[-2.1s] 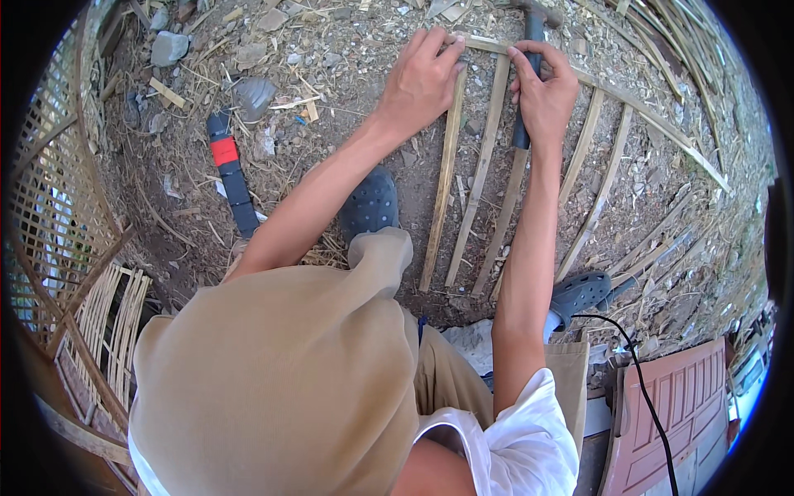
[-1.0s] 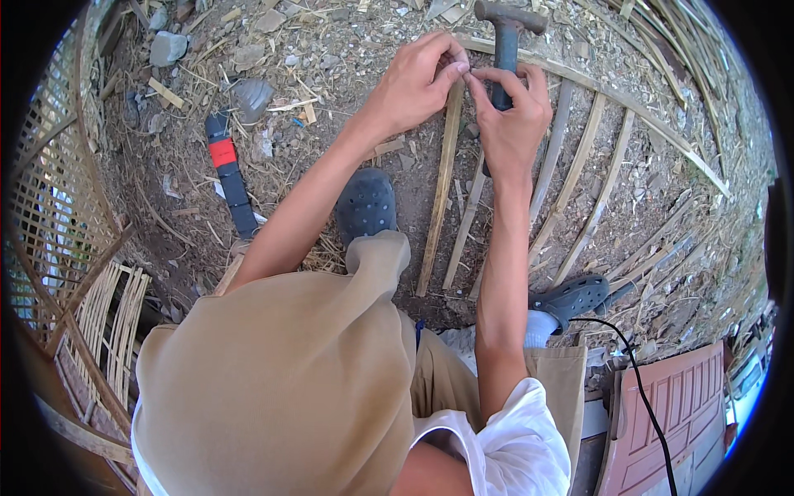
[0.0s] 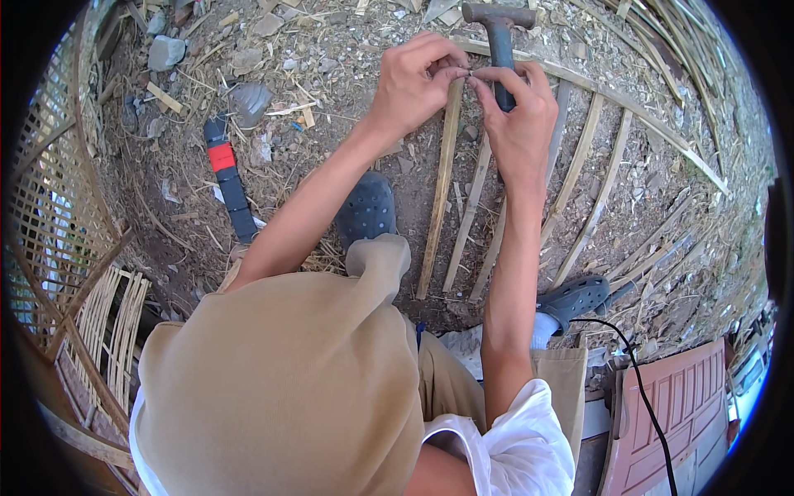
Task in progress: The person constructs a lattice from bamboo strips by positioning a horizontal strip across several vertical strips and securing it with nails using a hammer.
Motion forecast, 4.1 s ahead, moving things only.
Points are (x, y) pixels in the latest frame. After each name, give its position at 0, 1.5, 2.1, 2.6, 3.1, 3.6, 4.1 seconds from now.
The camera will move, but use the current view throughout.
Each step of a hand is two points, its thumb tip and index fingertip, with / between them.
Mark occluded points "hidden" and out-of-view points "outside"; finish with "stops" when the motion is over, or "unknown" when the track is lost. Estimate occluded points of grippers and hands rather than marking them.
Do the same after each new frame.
hammer with dark handle: (502, 64) (568, 88) (569, 88) (561, 89) (564, 88) stops
small metal nail: (470, 73) (460, 47) (455, 45) (459, 48) (455, 47) (454, 53) (454, 53)
long bamboo cross strip: (602, 89) (612, 94) stops
left hand: (457, 72)/(461, 62) (451, 45)/(453, 42) (449, 47)/(450, 42) (448, 46)/(450, 44) (452, 45)/(451, 44) (445, 49)/(447, 47) (446, 50)/(449, 48)
right hand: (483, 85)/(484, 68) (545, 102)/(540, 67) (546, 100)/(541, 64) (542, 101)/(535, 67) (543, 96)/(538, 66) (543, 101)/(540, 69) (544, 104)/(542, 70)

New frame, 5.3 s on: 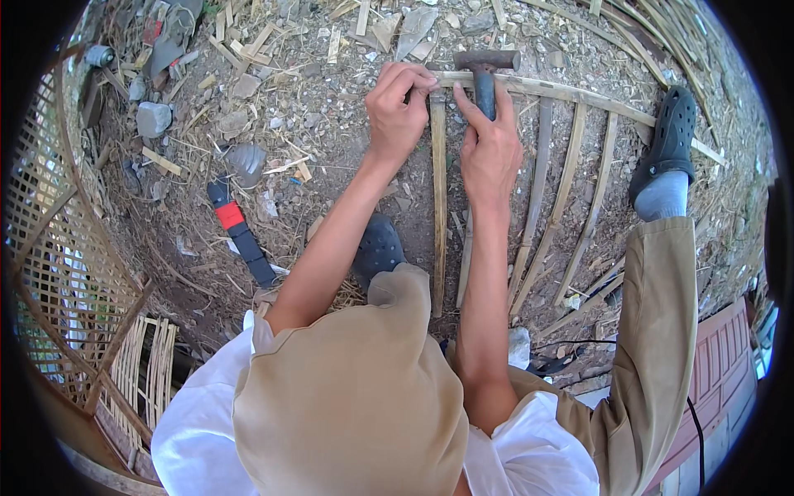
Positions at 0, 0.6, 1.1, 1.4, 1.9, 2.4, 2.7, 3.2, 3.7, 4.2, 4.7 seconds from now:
small metal nail: (435, 83) (412, 76) (433, 78) (434, 80) (421, 79) (434, 75) (436, 80) stops
left hand: (426, 83)/(428, 83) (408, 77)/(401, 71) (430, 80)/(428, 70) (429, 82)/(428, 73) (419, 82)/(415, 73) (430, 79)/(429, 63) (426, 80)/(421, 54) (429, 79)/(429, 72) (431, 79)/(433, 73) stops

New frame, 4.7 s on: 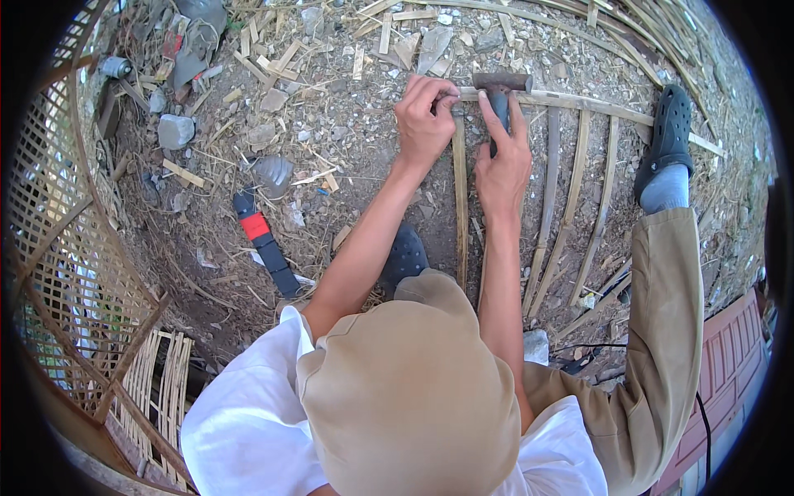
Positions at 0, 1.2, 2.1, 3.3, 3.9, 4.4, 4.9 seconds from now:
hammer with dark handle: (499, 114) (486, 141) (493, 84) (494, 86) (501, 90) (510, 90) (513, 90)
right hand: (491, 141)/(483, 93) (482, 164)/(495, 132) (476, 95)/(499, 89) (479, 96)/(499, 90) (471, 95)/(490, 82) (474, 98)/(490, 76) (478, 96)/(495, 73)

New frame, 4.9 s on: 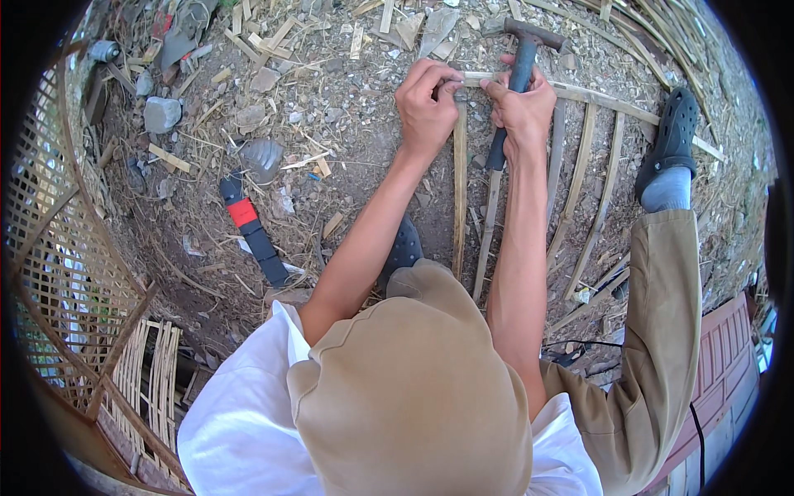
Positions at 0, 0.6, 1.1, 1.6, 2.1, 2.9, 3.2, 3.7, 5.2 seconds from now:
hammer with dark handle: (519, 78) (517, 78) (516, 89) (490, 126) (483, 126) (496, 129) (489, 125) (483, 125) (497, 130)
left hand: (453, 81)/(457, 76) (453, 81)/(456, 76) (449, 83)/(454, 77) (448, 83)/(452, 76) (450, 82)/(454, 75) (452, 82)/(456, 73) (450, 80)/(455, 73) (450, 82)/(455, 76) (447, 76)/(431, 60)
right hand: (482, 82)/(500, 60) (482, 83)/(498, 61) (492, 93)/(500, 81) (481, 142)/(498, 109) (481, 142)/(496, 114) (484, 144)/(497, 122) (485, 144)/(497, 116) (483, 142)/(495, 114) (485, 145)/(497, 121)

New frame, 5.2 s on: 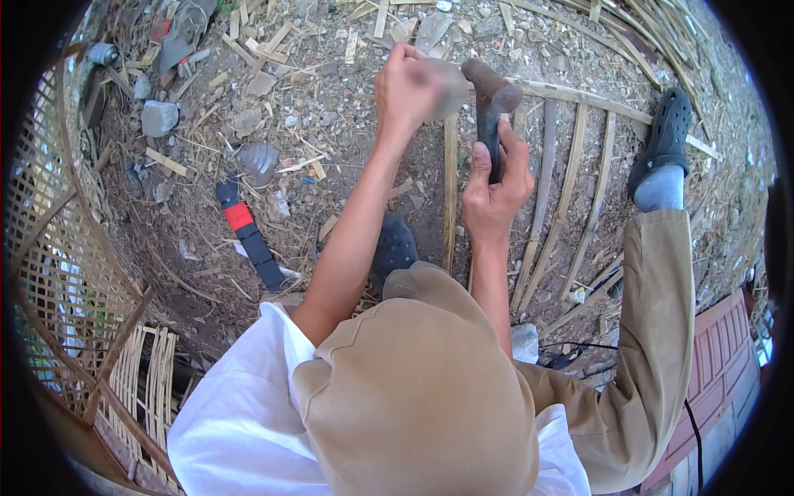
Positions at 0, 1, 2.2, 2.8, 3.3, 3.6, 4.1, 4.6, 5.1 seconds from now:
hammer with dark handle: (489, 131) (515, 133) (479, 126) stops
small metal nail: hidden (444, 81) hidden (436, 56) (416, 31) (420, 48) (414, 56) (423, 60) hidden
left hand: (439, 79)/(423, 64) (440, 82)/(435, 82) (430, 74)/(445, 65) (425, 55)/(431, 50) (417, 39)/(410, 34) (419, 53)/(412, 44) (408, 55)/(411, 49) (418, 64)/(417, 55) (443, 84)/(449, 70)
right hand: (477, 146)/(488, 122) (501, 149)/(513, 135) (473, 143)/(487, 131) stops

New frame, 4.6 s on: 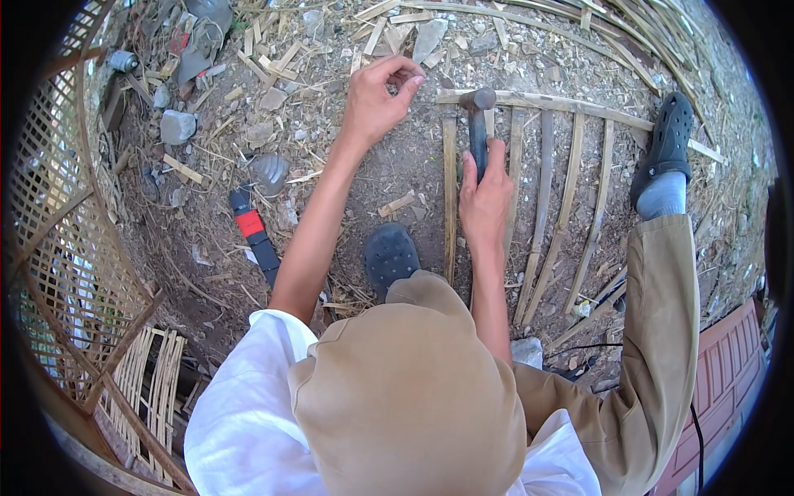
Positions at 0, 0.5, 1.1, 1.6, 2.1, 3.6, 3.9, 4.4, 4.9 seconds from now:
small metal nail: (423, 77) hidden hidden (443, 91) hidden (449, 96) stops
left hand: (418, 81)/(418, 72) (442, 99)/(448, 86) (449, 99)/(455, 89) (438, 94)/(440, 87) (404, 95)/(411, 77) (441, 99)/(426, 83) (442, 97)/(431, 85) (437, 98)/(440, 90) (437, 102)/(446, 91)

